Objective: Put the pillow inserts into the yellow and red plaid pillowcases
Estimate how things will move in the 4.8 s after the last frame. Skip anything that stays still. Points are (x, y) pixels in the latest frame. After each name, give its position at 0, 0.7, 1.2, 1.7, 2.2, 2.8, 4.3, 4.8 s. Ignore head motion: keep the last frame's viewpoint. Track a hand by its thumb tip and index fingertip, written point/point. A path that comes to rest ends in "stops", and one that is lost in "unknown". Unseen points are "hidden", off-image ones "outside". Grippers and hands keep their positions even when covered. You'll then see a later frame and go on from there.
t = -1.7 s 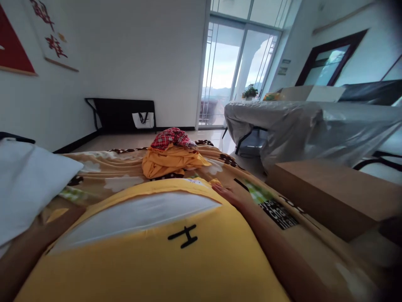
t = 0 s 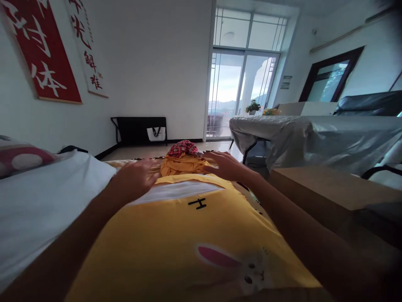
yellow rabbit pillowcase with white insert: (185, 231) (183, 224) (182, 227) (190, 216) (188, 217) (188, 220) (177, 220) (176, 228)
right hand: (206, 170)/(203, 158) (210, 197)/(196, 185) (215, 204)/(204, 185) (232, 195)/(227, 194) (224, 196)/(227, 196) (229, 191)/(229, 196) (200, 190)/(199, 194) (191, 206)/(194, 208)

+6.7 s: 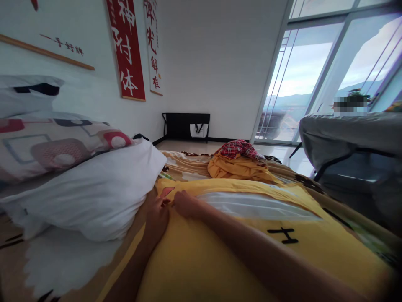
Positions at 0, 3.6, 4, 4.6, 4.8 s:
yellow rabbit pillowcase with white insert: (239, 243) (234, 250) (236, 246) (247, 247) (247, 252)
left hand: (166, 207)/(170, 203) (163, 201)/(165, 203) (163, 201)/(165, 204) (164, 200)/(168, 197) (173, 197)/(176, 202)
right hand: (176, 205)/(176, 206) (171, 197)/(176, 201) unknown

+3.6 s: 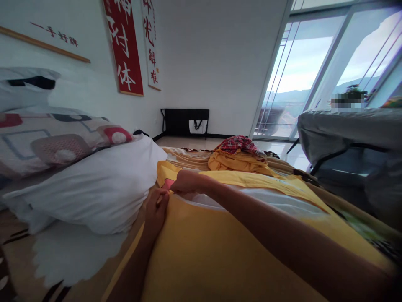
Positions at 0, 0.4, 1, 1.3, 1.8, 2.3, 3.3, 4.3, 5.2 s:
yellow rabbit pillowcase with white insert: (239, 239) (241, 235) (251, 236) (251, 241) (256, 250) (250, 255) (249, 250) (250, 244) (255, 247)
left hand: (168, 194)/(169, 196) (168, 195)/(170, 198) (169, 193)/(173, 190) (179, 190)/(181, 195) (176, 200)/(179, 193) (176, 197)/(175, 194) (169, 195)/(164, 196) (169, 192)/(163, 193) (232, 191)/(235, 199)

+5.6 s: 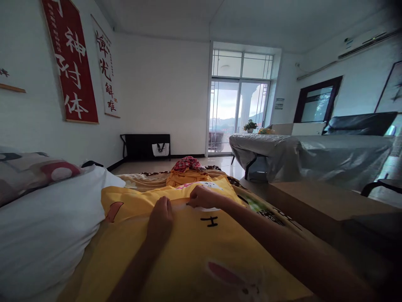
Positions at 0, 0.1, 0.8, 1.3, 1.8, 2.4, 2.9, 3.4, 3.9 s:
yellow rabbit pillowcase with white insert: (182, 237) (182, 237) (180, 232) (179, 239) (176, 240) stops
left hand: (169, 200)/(170, 207) (168, 200)/(169, 207) (167, 203)/(168, 211) (207, 206)/(209, 208) (204, 206)/(205, 211) (220, 214)/(220, 208) (227, 215)/(229, 216) (228, 216)/(229, 219) (231, 216)/(231, 220)
right hand: (193, 204)/(196, 209) (196, 204)/(199, 209) (214, 203)/(218, 208) (215, 214)/(216, 221) (227, 211)/(230, 219) (235, 222)/(230, 222) (240, 223)/(236, 227) (251, 221)/(250, 227) (244, 218)/(246, 224)

